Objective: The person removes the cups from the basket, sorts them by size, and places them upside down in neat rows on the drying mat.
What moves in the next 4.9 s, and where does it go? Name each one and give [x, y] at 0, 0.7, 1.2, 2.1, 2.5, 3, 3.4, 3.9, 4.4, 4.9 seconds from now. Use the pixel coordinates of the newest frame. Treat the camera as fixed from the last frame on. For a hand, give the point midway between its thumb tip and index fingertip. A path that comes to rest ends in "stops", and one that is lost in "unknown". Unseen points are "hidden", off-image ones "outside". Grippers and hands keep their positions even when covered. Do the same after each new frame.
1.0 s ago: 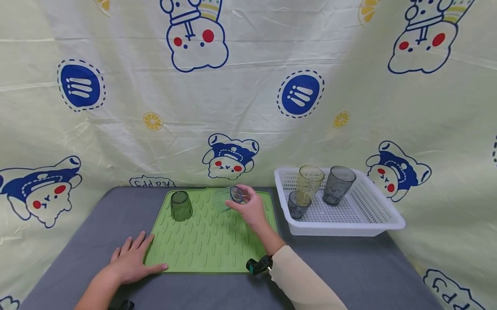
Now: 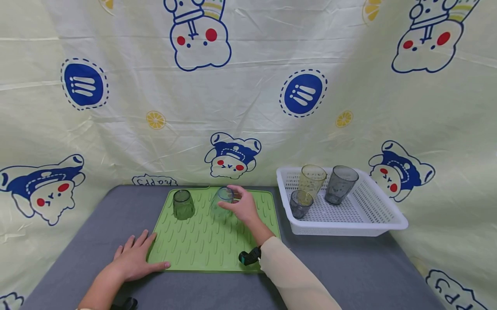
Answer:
right hand: [232, 193] [228, 196] [227, 197] [227, 198] [227, 198] [227, 198] [228, 198] [237, 200] [247, 208] [257, 218]

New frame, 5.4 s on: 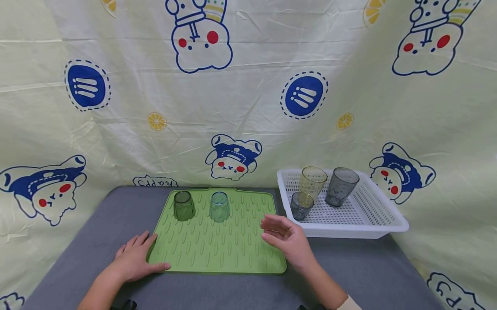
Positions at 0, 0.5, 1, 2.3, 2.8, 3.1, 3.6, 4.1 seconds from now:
right hand: [272, 225] [299, 215] [318, 200] [318, 195] [317, 197] [317, 199] [315, 202] [314, 202]

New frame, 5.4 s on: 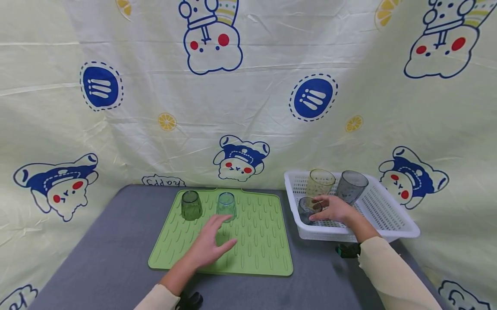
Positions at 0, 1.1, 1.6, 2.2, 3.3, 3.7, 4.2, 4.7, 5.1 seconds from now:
small smoky gray glass: [309, 210] [312, 203] [306, 203] [291, 208] [275, 221] [274, 223] [271, 224] [267, 225] [263, 227]
left hand: [244, 226] [255, 220] [260, 220] [266, 219] [272, 219] [273, 219] [272, 221] [266, 222] [263, 223]
right hand: [318, 209] [321, 199] [314, 199] [299, 208] [281, 219] [277, 221] stops

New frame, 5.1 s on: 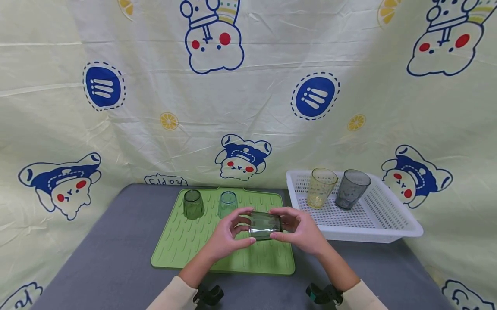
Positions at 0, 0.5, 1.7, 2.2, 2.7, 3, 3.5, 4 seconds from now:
small smoky gray glass: [265, 226] [259, 224] [258, 207] [258, 204] [259, 204] stops
left hand: [264, 222] [256, 220] [215, 226] [196, 231] [185, 238] [183, 239] [181, 242] [181, 244]
right hand: [278, 222] [272, 218] [269, 202] [269, 198] stops

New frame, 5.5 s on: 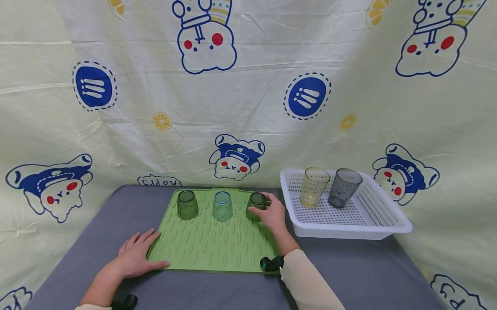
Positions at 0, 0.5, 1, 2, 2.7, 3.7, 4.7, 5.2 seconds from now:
right hand: [264, 200] [264, 199] [266, 200] [271, 217] [285, 231] [330, 213] [362, 175] [365, 170]

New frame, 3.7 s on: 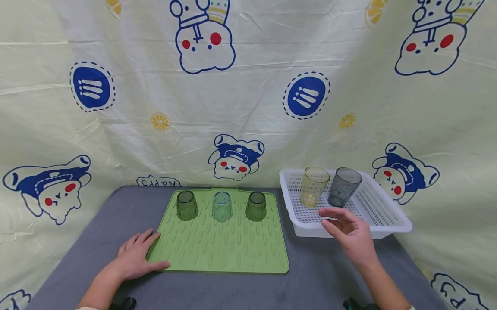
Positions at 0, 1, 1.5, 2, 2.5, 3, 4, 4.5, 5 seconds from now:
right hand: [330, 213] [362, 175] [365, 169] [366, 171] [363, 174] unknown

